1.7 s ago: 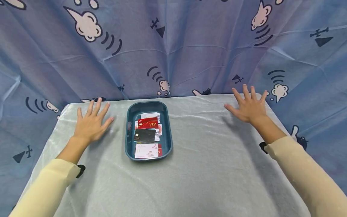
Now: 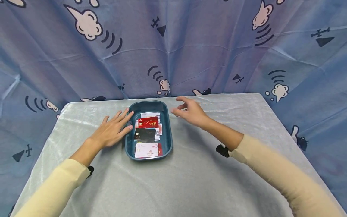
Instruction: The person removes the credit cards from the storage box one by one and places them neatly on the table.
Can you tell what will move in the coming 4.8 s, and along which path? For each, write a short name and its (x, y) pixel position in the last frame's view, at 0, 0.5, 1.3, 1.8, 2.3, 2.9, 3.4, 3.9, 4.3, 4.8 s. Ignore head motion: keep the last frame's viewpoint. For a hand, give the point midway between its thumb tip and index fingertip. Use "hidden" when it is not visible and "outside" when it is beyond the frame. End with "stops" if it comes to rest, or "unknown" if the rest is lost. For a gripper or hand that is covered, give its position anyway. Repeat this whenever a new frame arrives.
right hand: (179, 105) (169, 110) (160, 117) (157, 121) (156, 122) (154, 122) stops

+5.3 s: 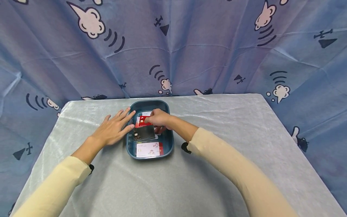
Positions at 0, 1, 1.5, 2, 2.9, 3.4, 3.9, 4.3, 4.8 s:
black credit card: (144, 133) (144, 133) (147, 132) (150, 128) (170, 103) (181, 100) (186, 108) (187, 110) (187, 111)
right hand: (154, 120) (156, 126) (158, 123) (160, 118) (183, 96) (195, 93) (199, 100) (200, 103) (201, 104)

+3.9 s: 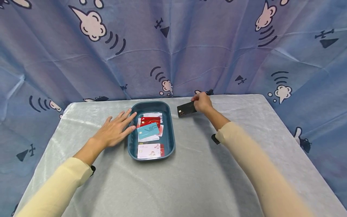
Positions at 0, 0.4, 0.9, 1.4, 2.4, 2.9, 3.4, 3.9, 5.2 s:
right hand: (200, 101) (201, 104) (201, 105) (200, 105) (185, 100) (172, 104) (161, 112) (159, 115) (155, 119)

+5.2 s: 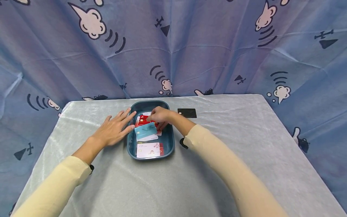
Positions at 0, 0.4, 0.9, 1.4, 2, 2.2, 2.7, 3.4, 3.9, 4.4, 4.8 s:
light blue VIP card: (146, 131) (146, 131) (145, 131) (145, 131) (144, 131) (144, 130) (150, 124) (164, 112) (180, 105) (197, 104) (204, 108)
right hand: (155, 118) (154, 118) (154, 118) (155, 123) (156, 124) (157, 123) (163, 117) (178, 106) (194, 100) (209, 99) (217, 102)

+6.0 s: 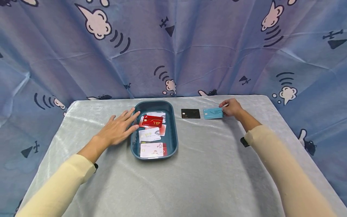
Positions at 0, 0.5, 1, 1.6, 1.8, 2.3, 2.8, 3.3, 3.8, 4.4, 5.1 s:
right hand: (227, 109) (225, 109) (225, 108) (215, 101) (206, 99) (186, 100) (170, 106) (165, 111) (163, 114) (163, 115) (160, 115)

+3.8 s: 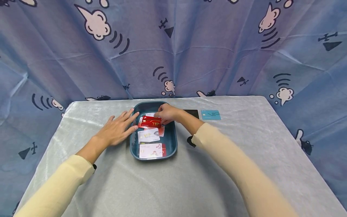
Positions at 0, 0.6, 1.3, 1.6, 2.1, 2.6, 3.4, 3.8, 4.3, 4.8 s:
red VIP card: (151, 122) (151, 122) (148, 122) (148, 122) (147, 121) (147, 121) (147, 120) (150, 119) (163, 116) (180, 112)
right hand: (162, 114) (162, 115) (159, 115) (158, 115) (158, 112) (158, 115) (160, 113) (163, 112) (176, 110) (192, 106)

